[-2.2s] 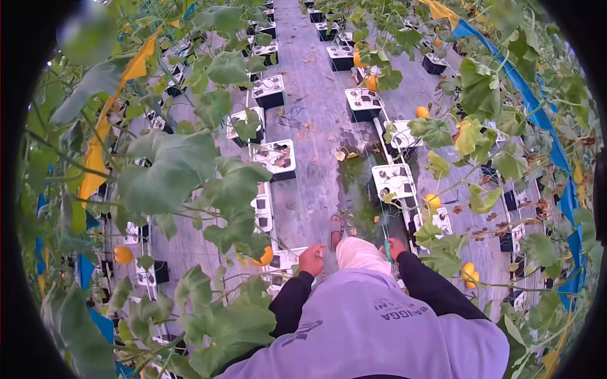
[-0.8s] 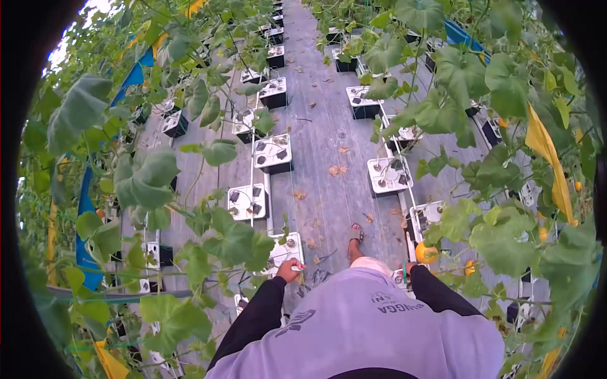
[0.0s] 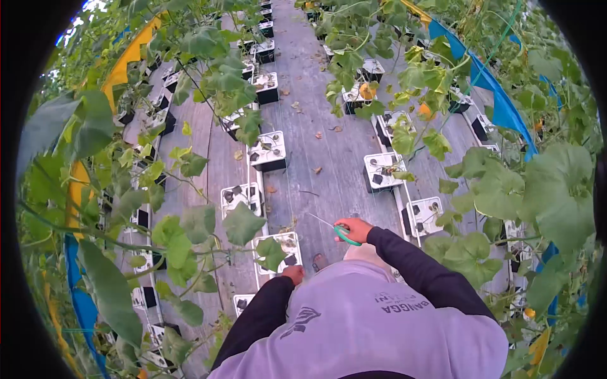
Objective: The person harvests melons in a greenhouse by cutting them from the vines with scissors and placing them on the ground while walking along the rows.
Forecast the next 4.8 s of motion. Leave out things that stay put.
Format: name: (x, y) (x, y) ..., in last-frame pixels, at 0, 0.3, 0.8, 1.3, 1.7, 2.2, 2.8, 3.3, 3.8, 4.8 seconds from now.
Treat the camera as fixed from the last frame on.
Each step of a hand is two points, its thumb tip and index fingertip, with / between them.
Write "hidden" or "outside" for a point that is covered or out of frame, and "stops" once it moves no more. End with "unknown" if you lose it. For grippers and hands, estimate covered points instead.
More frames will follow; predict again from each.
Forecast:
green-handled scissors: (337, 229) (376, 181) (277, 78) (323, 47) (299, 28) (280, 9) (289, 5) (298, 6) stops
left hand: (301, 276)/(301, 275) (285, 194)/(292, 190) (277, 128)/(278, 129) (271, 72)/(272, 74) (276, 35)/(280, 34) (265, 35)/(267, 34) (269, 20)/(269, 21) (272, 12)/(272, 13) (274, 5)/(276, 5) (278, 4)/(278, 5)
right hand: (339, 239)/(340, 227) (373, 174)/(372, 176) (279, 78)/(278, 78) (321, 47)/(324, 47) (300, 28)/(300, 28) (281, 9)/(279, 9) (290, 4)/(290, 4) (297, 6)/(299, 7) stops

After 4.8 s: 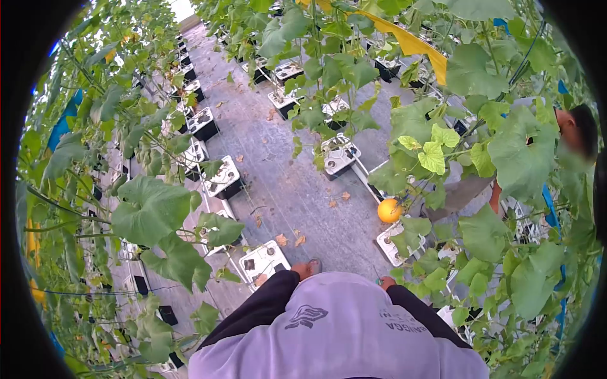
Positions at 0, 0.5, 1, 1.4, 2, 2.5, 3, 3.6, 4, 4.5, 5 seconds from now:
green-handled scissors: (379, 281) (380, 285) (381, 349) (402, 340) (391, 352) (444, 328) (431, 346) (431, 336) (416, 340) (437, 318) (474, 272)
yellow melon: (489, 246) (489, 246) (489, 246) (489, 246) (489, 246) (489, 246) (489, 246) (489, 246) (478, 240) (477, 243) (481, 250)
left hand: (313, 273)/(311, 272) (299, 283)/(308, 282) (323, 285)/(328, 280) (351, 306)/(352, 302) (374, 304)/(376, 301) (384, 299)/(384, 297) (408, 328)/(409, 325) (474, 299)/(472, 295) (474, 246)/(475, 246) (476, 245)/(476, 243) (484, 250)/(481, 249)
right hand: (373, 285)/(378, 280) (373, 288)/(380, 284) (377, 345)/(378, 350) (399, 339)/(401, 340) (390, 350)/(390, 352) (442, 328)/(444, 328) (432, 344)/(434, 346) (429, 336)/(430, 336) (415, 339)/(417, 339) (437, 317)/(437, 318) (474, 271)/(474, 269)

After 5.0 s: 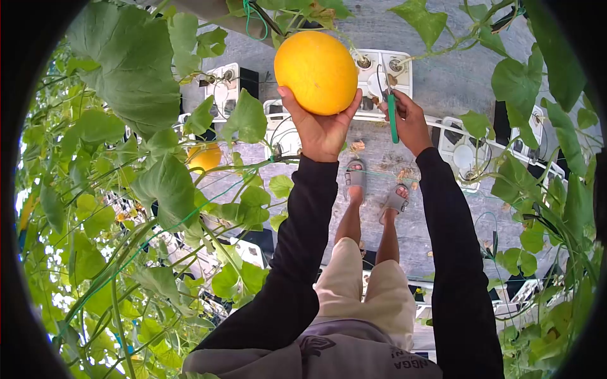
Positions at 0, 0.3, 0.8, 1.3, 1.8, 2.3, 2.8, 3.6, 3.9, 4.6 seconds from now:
green-handled scissors: (391, 100) (368, 72) (377, 54) (412, 160) (404, 184) (401, 211) (408, 284) outside outside (523, 365)
yellow melon: (316, 73) (314, 76) (340, 105) (340, 158) (357, 200) (349, 225) (354, 264) (337, 315) (402, 324) (504, 332)
left hand: (280, 92)/(312, 71) (279, 98)/(311, 77) (306, 124)/(337, 106) (299, 180)/(331, 151) (331, 219)/(338, 186) (336, 242)/(332, 212) (338, 295)/(338, 251) (306, 360)/(343, 338) (397, 368)/(408, 348) (520, 362)/(515, 349)
right hand: (383, 105)/(388, 93) (364, 77)/(363, 70) (365, 56)/(362, 46) (407, 176)/(415, 144) (412, 204)/(413, 176) (393, 224)/(397, 201) (418, 289)/(396, 287) outside/(411, 378) outside (523, 365)/(526, 361)

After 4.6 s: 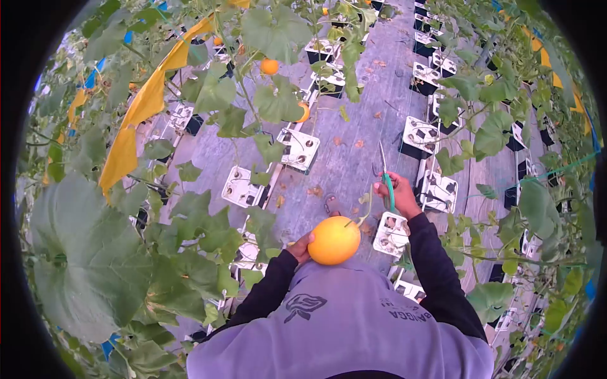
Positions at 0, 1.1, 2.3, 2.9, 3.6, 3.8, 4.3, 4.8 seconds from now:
green-handled scissors: (387, 178) (394, 26) (303, 66) (304, 59) (389, 83) (371, 77) (328, 121) (322, 185)
yellow melon: (334, 241) (375, 92) (306, 81) (288, 86) (288, 86) (288, 86) hidden hidden
left hand: (312, 234)/(331, 229) (366, 54)/(369, 60) (367, 66)/(366, 70) (370, 72)/(370, 76) (418, 145)/(418, 149) (414, 138)/(414, 141) (452, 46)/(459, 43) unknown
right hand: (378, 186)/(380, 176) (394, 27)/(389, 29) (300, 64)/(300, 64) (300, 59)/(300, 60) (386, 85)/(390, 84) (371, 82)/(374, 83) (335, 124)/(325, 126) (329, 184)/(320, 189)

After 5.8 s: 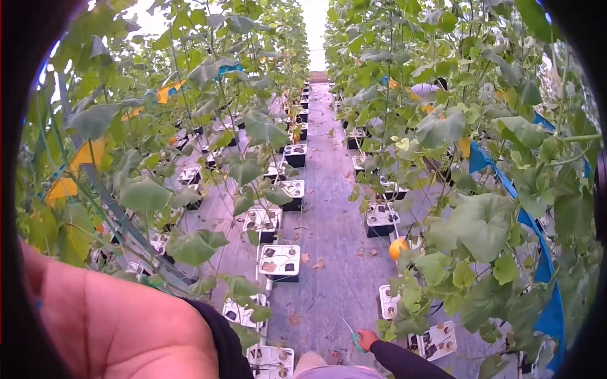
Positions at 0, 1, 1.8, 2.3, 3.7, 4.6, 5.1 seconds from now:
green-handled scissors: (356, 336) (356, 190) (344, 142) (333, 124) (321, 94) (327, 89) (321, 85)
right hand: (352, 341)/(356, 335) (355, 190)/(357, 189) (341, 142)/(344, 142) (330, 124)/(334, 125) (319, 94)/(322, 95) (325, 89)/(327, 90) (320, 85)/(321, 86)

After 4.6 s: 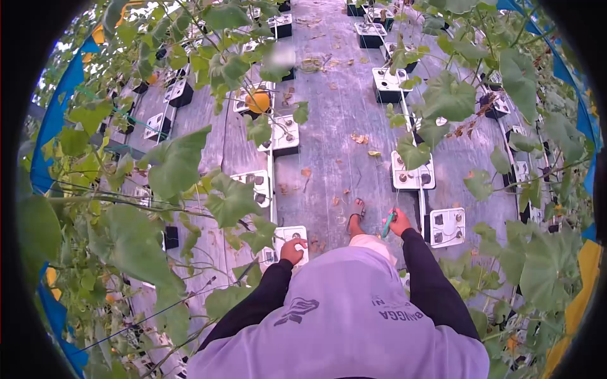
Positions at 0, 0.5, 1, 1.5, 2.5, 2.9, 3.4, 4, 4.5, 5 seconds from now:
green-handled scissors: (390, 219) (353, 112) (358, 84) (361, 83) (284, 48) (282, 44) (287, 65) (336, 88) (372, 60) (347, 26)
yellow melon: (258, 101) (258, 101) (256, 95) (269, 69) (268, 42) (275, 29) (273, 40) (270, 30) stops
left hand: (300, 251)/(303, 249) (296, 107)/(294, 105) (259, 88)/(248, 101) (262, 73)/(261, 80) (263, 61)/(266, 63) (264, 62)/(277, 66) (277, 73)/(273, 84) (320, 73)/(315, 78) (322, 61)/(324, 70) (311, 37)/(308, 37)
right hand: (381, 223)/(388, 215) (351, 117)/(353, 112) (354, 84)/(356, 83) (357, 83)/(358, 82) (286, 49)/(280, 50) (285, 45)/(277, 49) (285, 63)/(285, 70) (334, 90)/(336, 90) (369, 58)/(370, 63) (346, 25)/(347, 29)

